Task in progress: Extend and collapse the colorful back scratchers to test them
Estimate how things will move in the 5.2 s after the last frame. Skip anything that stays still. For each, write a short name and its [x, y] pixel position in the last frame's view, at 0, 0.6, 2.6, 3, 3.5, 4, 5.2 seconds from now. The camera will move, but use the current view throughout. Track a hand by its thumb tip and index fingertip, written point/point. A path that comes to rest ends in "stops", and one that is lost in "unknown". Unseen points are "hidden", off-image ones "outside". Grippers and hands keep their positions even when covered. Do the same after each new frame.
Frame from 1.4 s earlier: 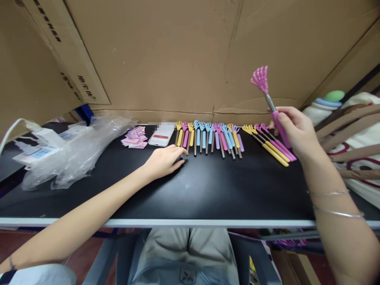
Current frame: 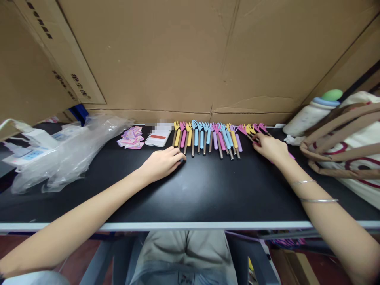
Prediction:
pink back scratcher: [253, 139] [259, 144] stops
purple back scratcher: [237, 141] [237, 141] [238, 142] [244, 143] [245, 142] [244, 130] [200, 166]
left hand: [180, 161]/[182, 160] [180, 161]/[183, 159] [180, 160]/[183, 159] [180, 161]/[183, 159] [179, 161]/[183, 158] [180, 161]/[184, 158] [169, 165]/[174, 165]
right hand: [254, 144]/[254, 139] [254, 143]/[254, 139] [238, 144]/[236, 141] [242, 146]/[243, 140] [246, 147]/[249, 138] [246, 136]/[244, 128] [219, 166]/[214, 164]

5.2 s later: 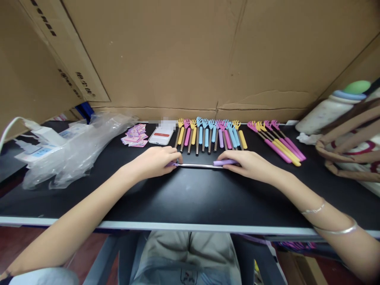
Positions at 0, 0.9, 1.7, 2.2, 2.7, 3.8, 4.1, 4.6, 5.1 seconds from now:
purple back scratcher: [205, 165] [195, 162] [197, 158] stops
left hand: [173, 164]/[178, 164] [182, 160]/[182, 159] [186, 159]/[186, 157] [187, 160]/[188, 158] stops

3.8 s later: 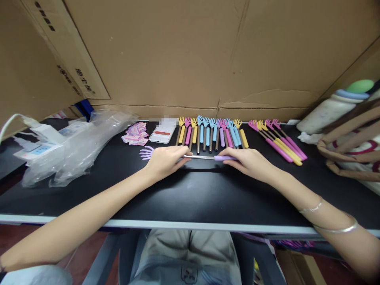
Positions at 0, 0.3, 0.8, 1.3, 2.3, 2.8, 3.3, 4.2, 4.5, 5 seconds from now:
right hand: [224, 161]/[220, 159] [224, 159]/[220, 159] [224, 160]/[221, 162] [224, 159]/[220, 159] [223, 162]/[221, 158] [222, 163]/[220, 160] [222, 162]/[220, 165] [227, 157]/[226, 156] [226, 158]/[223, 158] [227, 161]/[222, 169]

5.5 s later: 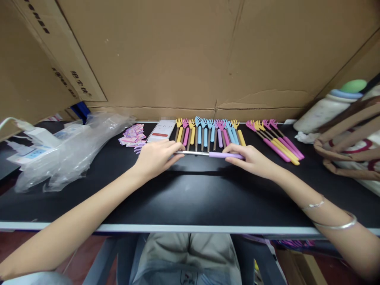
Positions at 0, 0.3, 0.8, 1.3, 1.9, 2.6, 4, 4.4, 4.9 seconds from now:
purple back scratcher: [193, 153] [196, 149] [199, 145] [199, 151] [199, 148] [199, 144] [198, 149] [198, 150] [194, 149]
left hand: [183, 153]/[180, 151] [175, 150]/[170, 148] [174, 145]/[172, 141] [176, 149]/[175, 144] [178, 147]/[176, 144] [170, 144]/[168, 143] [172, 147]/[172, 145] [173, 149]/[171, 147] [168, 146]/[166, 145]
right hand: [225, 159]/[225, 158] [231, 155]/[230, 152] [238, 149]/[235, 151] [237, 152]/[232, 160] [234, 147]/[233, 150] [238, 147]/[238, 148] [237, 152]/[248, 164] [235, 150]/[246, 162] [235, 154]/[236, 159]

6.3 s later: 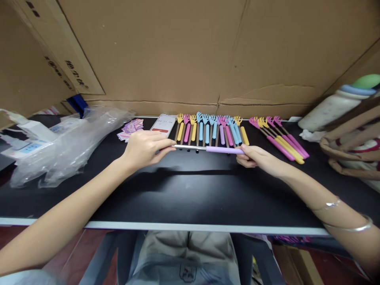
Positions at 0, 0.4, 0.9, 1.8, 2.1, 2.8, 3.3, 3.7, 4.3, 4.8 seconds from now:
purple back scratcher: [198, 148] [197, 150] [198, 151] [193, 140] [197, 145] [195, 143] [195, 144] [198, 145] [200, 150] [201, 151]
right hand: [241, 146]/[248, 160] [238, 148]/[247, 162] [237, 149]/[245, 164] [241, 140]/[234, 148] [239, 141]/[241, 152] [240, 146]/[234, 155] [241, 146]/[233, 158] [239, 144]/[238, 157] [236, 154]/[244, 167] [237, 154]/[246, 166]

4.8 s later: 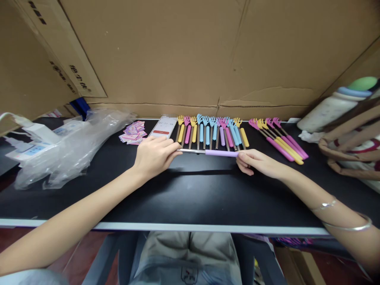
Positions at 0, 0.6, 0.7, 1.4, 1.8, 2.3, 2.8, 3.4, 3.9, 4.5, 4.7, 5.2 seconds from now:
purple back scratcher: [202, 152] [200, 154] [200, 154] [201, 153] [204, 157] [207, 149] [206, 150] [207, 152] [208, 156] stops
left hand: [182, 150]/[176, 150] [183, 151]/[175, 153] [183, 152]/[176, 153] [185, 153]/[180, 152] [186, 157]/[183, 154] [178, 148]/[175, 141] [180, 147]/[176, 146] [178, 149]/[174, 149] [178, 151]/[174, 151] [180, 152]/[175, 153] stops
right hand: [237, 155]/[246, 167] [234, 158]/[246, 171] [234, 158]/[245, 170] [231, 157]/[232, 164] [228, 162]/[227, 165] [234, 155]/[233, 158] [234, 156]/[232, 157] [233, 157]/[229, 157] [233, 158]/[231, 164] [229, 161]/[231, 167] stops

